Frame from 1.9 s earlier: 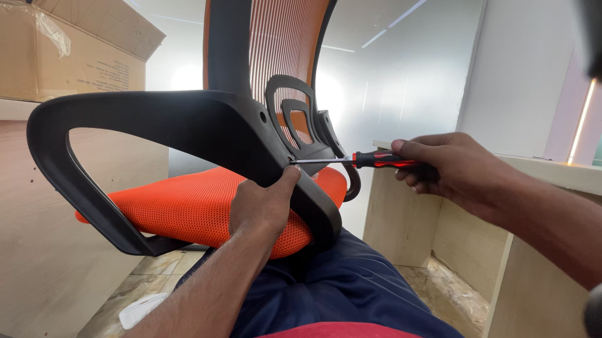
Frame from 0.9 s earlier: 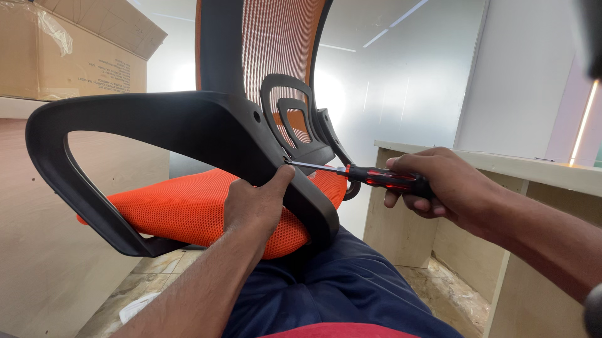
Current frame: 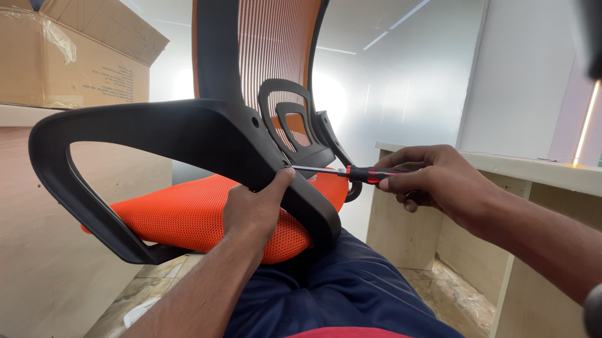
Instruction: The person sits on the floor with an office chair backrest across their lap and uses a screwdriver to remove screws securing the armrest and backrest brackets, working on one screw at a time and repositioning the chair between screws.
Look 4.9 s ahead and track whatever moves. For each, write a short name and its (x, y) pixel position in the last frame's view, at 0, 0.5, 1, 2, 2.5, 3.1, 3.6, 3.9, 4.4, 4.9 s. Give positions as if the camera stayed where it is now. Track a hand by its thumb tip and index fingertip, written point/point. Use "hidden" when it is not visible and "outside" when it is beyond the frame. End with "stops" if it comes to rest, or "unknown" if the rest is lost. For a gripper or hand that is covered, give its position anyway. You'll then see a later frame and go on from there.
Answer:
red and black screwdriver: (365, 175) (364, 175) (366, 163) (368, 155) (369, 167) (369, 162) (369, 161) (368, 166) (368, 161) (368, 161)
left hand: (289, 178)/(278, 204) (289, 161)/(277, 183) (283, 170)/(276, 186) (284, 173)/(278, 192) (287, 175)/(281, 192) (288, 177)/(279, 194) (287, 178)/(278, 196) (287, 178)/(278, 194) (287, 180)/(281, 200) (287, 180)/(281, 202)
right hand: (381, 181)/(378, 177) (388, 162)/(379, 176) (402, 155)/(392, 155) (397, 158)/(392, 138) (397, 172)/(390, 157) (411, 162)/(400, 151) (411, 156)/(396, 145) (397, 158)/(396, 167) (401, 144)/(395, 155) (401, 150)/(393, 157)

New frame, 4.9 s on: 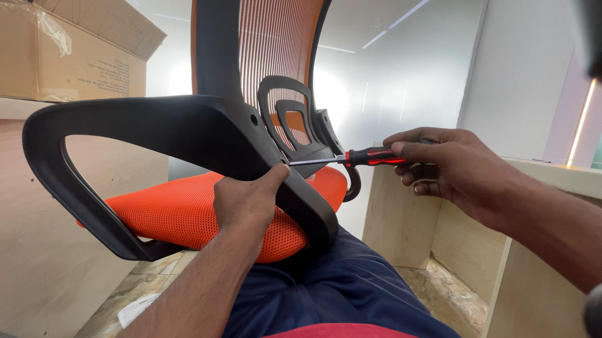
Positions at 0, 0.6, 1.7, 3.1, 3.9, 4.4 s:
left hand: (283, 176)/(278, 197) (282, 172)/(273, 187) (282, 172)/(275, 197) (284, 174)/(279, 193) (278, 169)/(262, 189) (280, 171)/(270, 187)
right hand: (398, 146)/(390, 153) (397, 161)/(391, 152) (398, 139)/(379, 153) (403, 135)/(386, 167) (393, 157)/(385, 147) (405, 143)/(387, 142)

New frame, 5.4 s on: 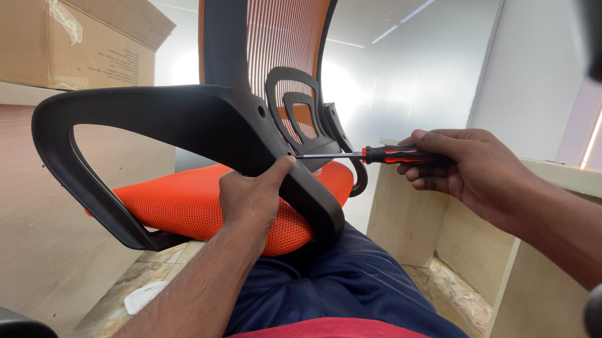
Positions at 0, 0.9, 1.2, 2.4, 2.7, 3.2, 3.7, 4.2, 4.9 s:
red and black screwdriver: (379, 155) (382, 154) (382, 155) (388, 142) (405, 119) (415, 149) (398, 148) (398, 156) (401, 158)
small dark screw: (294, 156) (295, 155) (295, 155) (293, 141) hidden hidden hidden hidden hidden
small black screw: hidden hidden (208, 157) hidden hidden (317, 161) hidden hidden (355, 163)
left hand: (288, 166)/(277, 187) (216, 139)/(242, 188) (228, 135)/(230, 155) (302, 148)/(285, 144) (272, 112)/(293, 133) (298, 130)/(315, 126) (336, 131)/(357, 132) (348, 131)/(365, 134) (250, 111)/(269, 103)
right hand: (422, 133)/(402, 148) (427, 134)/(409, 147) (427, 134)/(408, 147) (443, 126)/(423, 139) (442, 123)/(421, 139) (401, 155)/(397, 150) (364, 173)/(357, 177) (366, 157)/(360, 167) (369, 153)/(367, 164)

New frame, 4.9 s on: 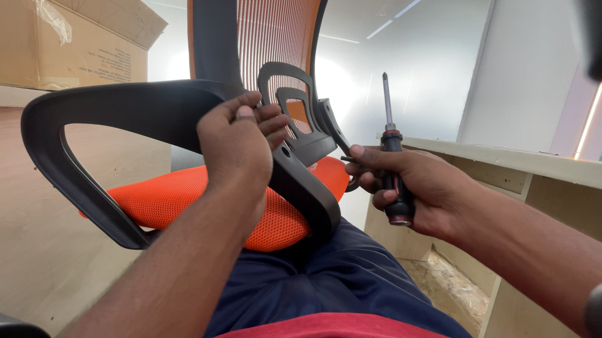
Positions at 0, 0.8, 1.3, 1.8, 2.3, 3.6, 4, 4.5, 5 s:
red and black screwdriver: (393, 152) (325, 146) (316, 139) (320, 139) (319, 138) (369, 164) (369, 167) (369, 161) (365, 160)
small black screw: (347, 159) (289, 157) (285, 154) (288, 154) hidden (291, 157) (290, 159) (288, 158) (286, 151)
left hand: (239, 109)/(259, 101) (275, 136)/(258, 184) (278, 148)/(261, 176) (281, 150)/(272, 178) (281, 149)/(262, 179) (284, 157)/(272, 176) (282, 161)/(274, 179) (282, 160)/(273, 179) (278, 153)/(266, 176)
right hand: (361, 148)/(359, 159) (296, 151)/(294, 159) (291, 154)/(292, 157) (295, 154)/(293, 155) (289, 157)/(297, 157) (384, 154)/(384, 157) (389, 155)/(385, 160) (393, 153)/(388, 155) (393, 142)/(383, 158)

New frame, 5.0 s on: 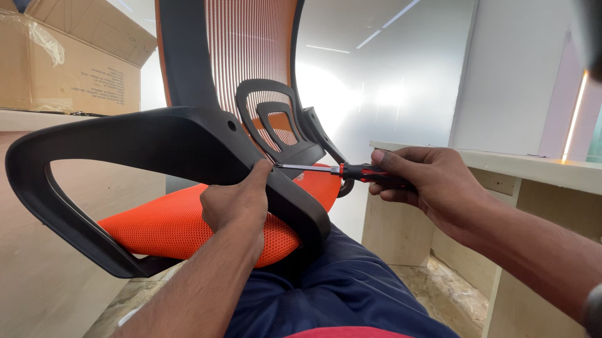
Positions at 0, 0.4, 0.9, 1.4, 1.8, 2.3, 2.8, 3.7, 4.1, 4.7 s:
red and black screwdriver: (354, 172) (352, 173) (358, 161) (352, 165) (349, 168) (363, 159) (361, 156) (360, 158) (360, 156) (359, 165)
orange and black mesh office chair: (222, 160) (223, 160) (224, 161) (221, 161) (220, 160) (235, 158) stops
left hand: (268, 168)/(257, 191) (268, 168)/(256, 191) (270, 171)/(259, 193) (266, 166)/(254, 191) (265, 166)/(254, 191) (283, 177)/(274, 196) (281, 182)/(270, 203) stops
right hand: (379, 154)/(371, 169) (377, 160)/(370, 168) (385, 159)/(381, 156) (380, 164)/(375, 159) (378, 167)/(373, 163) (395, 139)/(389, 153) (397, 146)/(386, 146) (393, 134)/(393, 142) (395, 138)/(400, 143) (389, 136)/(386, 156)

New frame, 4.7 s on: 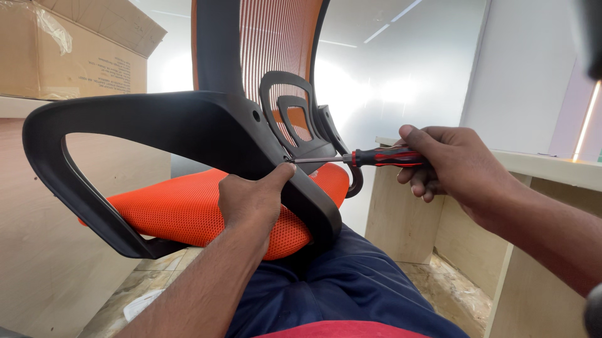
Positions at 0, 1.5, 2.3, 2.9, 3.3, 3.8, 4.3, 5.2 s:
left hand: (289, 174)/(280, 192) (212, 72)/(227, 63) (256, 118)/(223, 101) (262, 126)/(226, 108) (262, 132)/(226, 110) stops
right hand: (402, 129)/(396, 149) (392, 139)/(390, 151) (400, 142)/(394, 157) (404, 130)/(401, 150) (404, 138)/(402, 145) (402, 134)/(398, 148) (402, 129)/(393, 131) (402, 139)/(397, 128)

